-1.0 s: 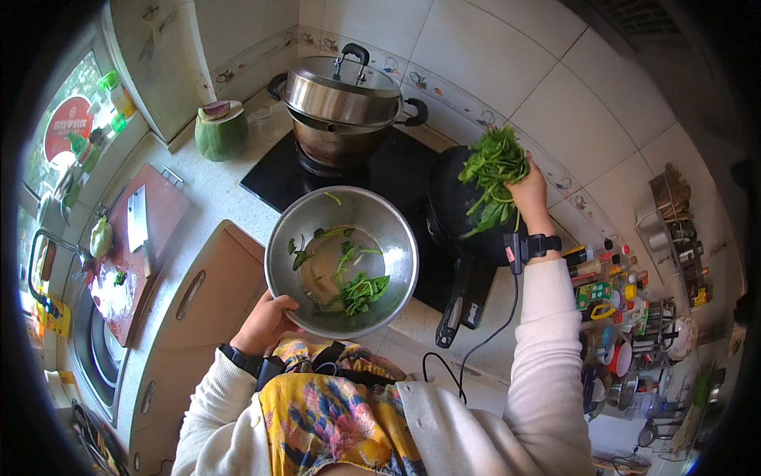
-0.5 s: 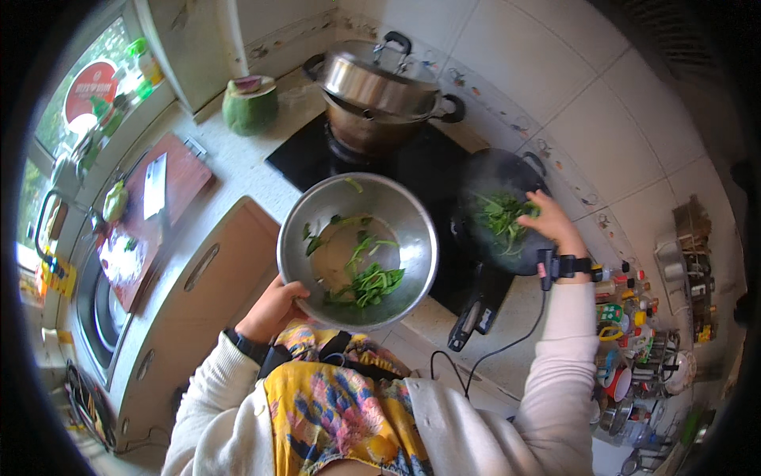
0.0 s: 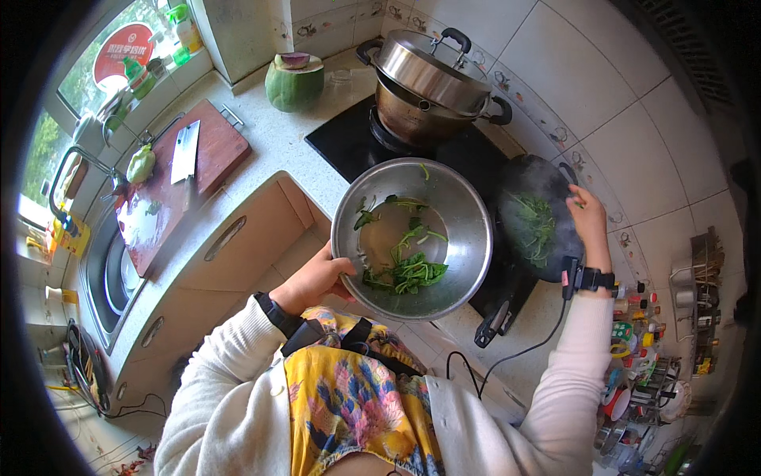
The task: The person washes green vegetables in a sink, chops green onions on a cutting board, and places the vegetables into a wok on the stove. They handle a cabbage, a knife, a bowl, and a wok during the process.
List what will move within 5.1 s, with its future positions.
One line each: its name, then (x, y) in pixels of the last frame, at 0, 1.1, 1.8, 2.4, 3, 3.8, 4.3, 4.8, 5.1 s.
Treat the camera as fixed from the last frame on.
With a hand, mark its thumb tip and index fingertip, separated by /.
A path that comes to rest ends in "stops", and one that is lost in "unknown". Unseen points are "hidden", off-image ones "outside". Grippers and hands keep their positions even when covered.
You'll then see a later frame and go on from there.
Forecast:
stainless steel bowl: (411, 238) (425, 234) (421, 222) (415, 217) (415, 211) (405, 215) (404, 238) (258, 246) (120, 268)
small handful of leafy greens: (408, 271) (406, 259) (390, 248) (402, 254) (382, 253) hidden hidden hidden hidden
left hand: (353, 265)/(356, 241) (365, 260)/(364, 219) (366, 260)/(358, 213) (362, 256)/(352, 207) (364, 248)/(354, 211) (356, 253)/(342, 212) (356, 262)/(341, 219) (232, 299)/(221, 269) (132, 320)/(133, 311)
right hand: (562, 202)/(565, 186) (426, 219)/(414, 205) (405, 229)/(424, 201) (401, 242)/(403, 229) (380, 264)/(381, 250) (512, 203)/(512, 192) (412, 236)/(404, 230) (573, 199)/(578, 190) unknown

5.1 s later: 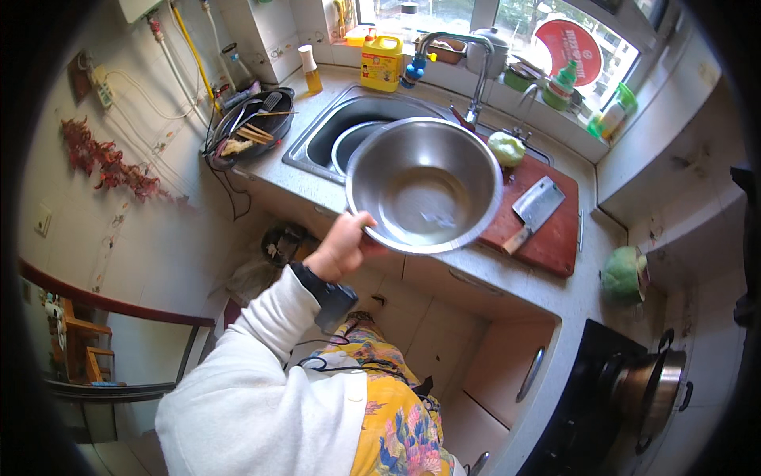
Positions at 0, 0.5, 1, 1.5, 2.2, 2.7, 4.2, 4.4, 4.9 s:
stainless steel bowl: (423, 186) (380, 151) (389, 138) stops
slotted metal spatula: (252, 117) (252, 117) (252, 117) (249, 122) (241, 115) (268, 98) outside outside outside
chopped green onions: (481, 193) (481, 193) (481, 193) (481, 193) (481, 193) (459, 160) hidden hidden hidden
left hand: (373, 220)/(379, 215) (363, 161)/(362, 164) (335, 135)/(333, 132) (227, 144)/(227, 136) (219, 122)/(220, 115) (254, 130)/(257, 125) outside outside outside

